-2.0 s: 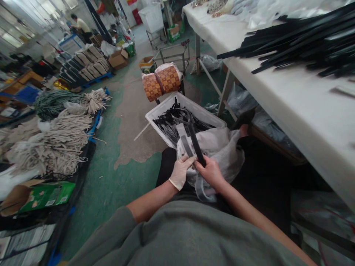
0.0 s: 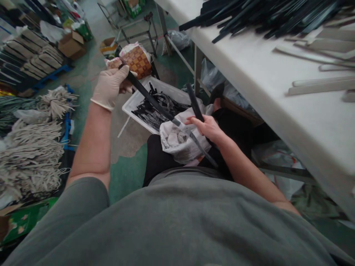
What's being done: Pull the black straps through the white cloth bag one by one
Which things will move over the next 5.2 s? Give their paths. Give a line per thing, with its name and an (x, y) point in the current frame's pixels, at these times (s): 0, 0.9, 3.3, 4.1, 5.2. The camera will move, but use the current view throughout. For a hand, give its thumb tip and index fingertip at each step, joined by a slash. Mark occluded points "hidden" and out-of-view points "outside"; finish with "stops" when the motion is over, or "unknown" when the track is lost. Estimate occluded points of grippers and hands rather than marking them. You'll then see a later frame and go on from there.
black strap: (164, 111) (163, 102) hidden hidden hidden
black strap: (196, 106) (217, 117) (213, 128) (178, 135) (191, 115)
black strap: (196, 106) (216, 114) (223, 124) (188, 126) (204, 107)
clear plastic sleeve: (180, 126) (164, 104) hidden hidden hidden
clear plastic sleeve: hidden hidden hidden (169, 111) (174, 132)
left hand: (102, 63)/(128, 76) (166, 98)/(164, 99) unknown
right hand: (190, 120)/(187, 121) (214, 118)/(208, 123) (212, 129)/(208, 133) (181, 142)/(176, 145) (193, 120)/(189, 124)

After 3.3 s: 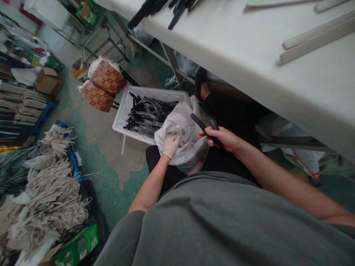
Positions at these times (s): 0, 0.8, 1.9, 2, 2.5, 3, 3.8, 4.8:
black strap: (204, 128) (165, 154) (173, 124) (177, 126) (170, 154) (167, 153) (161, 166) (169, 166)
black strap: (212, 120) (172, 140) (183, 112) (189, 111) (175, 139) (170, 139) (152, 149) (167, 146)
clear plastic sleeve: hidden (146, 130) (163, 146) (143, 150) (146, 156) (142, 160) (133, 170) (137, 171)
right hand: (203, 130)/(200, 135) (170, 163)/(169, 163) (176, 130)/(175, 134) (181, 131)/(181, 138) (176, 158)/(182, 165) (173, 154)/(181, 159) (162, 164)/(174, 169) (174, 164)/(184, 168)

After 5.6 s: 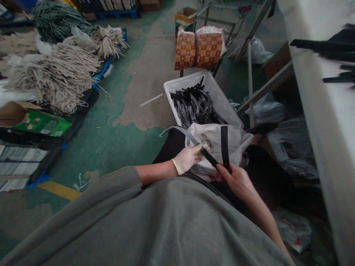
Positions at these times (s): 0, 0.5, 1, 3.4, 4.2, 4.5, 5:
black strap: (210, 157) (215, 163) (210, 179) (206, 78) hidden hidden hidden
black strap: (225, 148) (227, 159) (244, 154) (273, 126) (277, 161) (282, 158) (239, 147)
clear plastic sleeve: (183, 132) (191, 139) (190, 155) (207, 81) hidden hidden hidden
clear plastic sleeve: hidden hidden hidden hidden hidden (215, 134) (219, 149)
left hand: (202, 145)/(206, 147) (209, 155)/(215, 159) (191, 138)/(196, 144) (210, 88)/(207, 91) (208, 143)/(207, 145) (210, 136)/(205, 138) (215, 146)/(209, 146)
right hand: (216, 164)/(216, 173) (224, 169)/(219, 171) (227, 165)/(227, 185) (265, 136)/(258, 142) (268, 168)/(260, 165) (267, 164)/(254, 164) (230, 159)/(223, 154)

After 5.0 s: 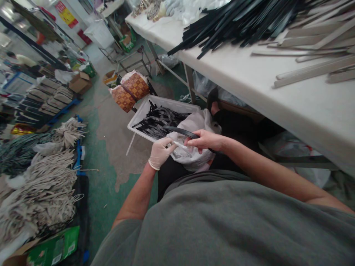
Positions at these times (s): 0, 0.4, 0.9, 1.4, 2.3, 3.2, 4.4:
black strap: (186, 133) (185, 128) (174, 109) (196, 75) (206, 116) (197, 139) (190, 141)
clear plastic sleeve: (180, 145) (177, 133) (178, 125) (189, 122) (176, 143) (179, 136) (181, 137)
left hand: (178, 144)/(176, 147) (171, 125)/(172, 122) (185, 133)/(187, 132) (188, 150)/(190, 148) (171, 137)/(173, 141) (176, 133)/(180, 133) (183, 136)/(186, 136)
right hand: (186, 146)/(185, 145) (187, 147)/(186, 141) (180, 126)/(181, 125) (193, 94)/(196, 93) (208, 119)/(207, 119) (207, 142)/(207, 144) (195, 140)/(195, 139)

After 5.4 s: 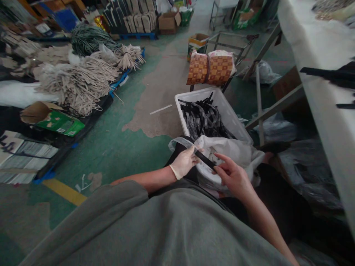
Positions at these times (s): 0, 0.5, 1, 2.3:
black strap: (206, 160) (245, 184) (235, 180) (221, 183)
clear plastic sleeve: (180, 141) (184, 145) (186, 147) (221, 183)
left hand: (194, 147)/(200, 149) (194, 145)/(201, 146) (196, 148)/(207, 150) (173, 126)/(177, 125)
right hand: (212, 166)/(211, 154) (300, 256)/(285, 226) (280, 217)/(273, 212) (294, 210)/(284, 212)

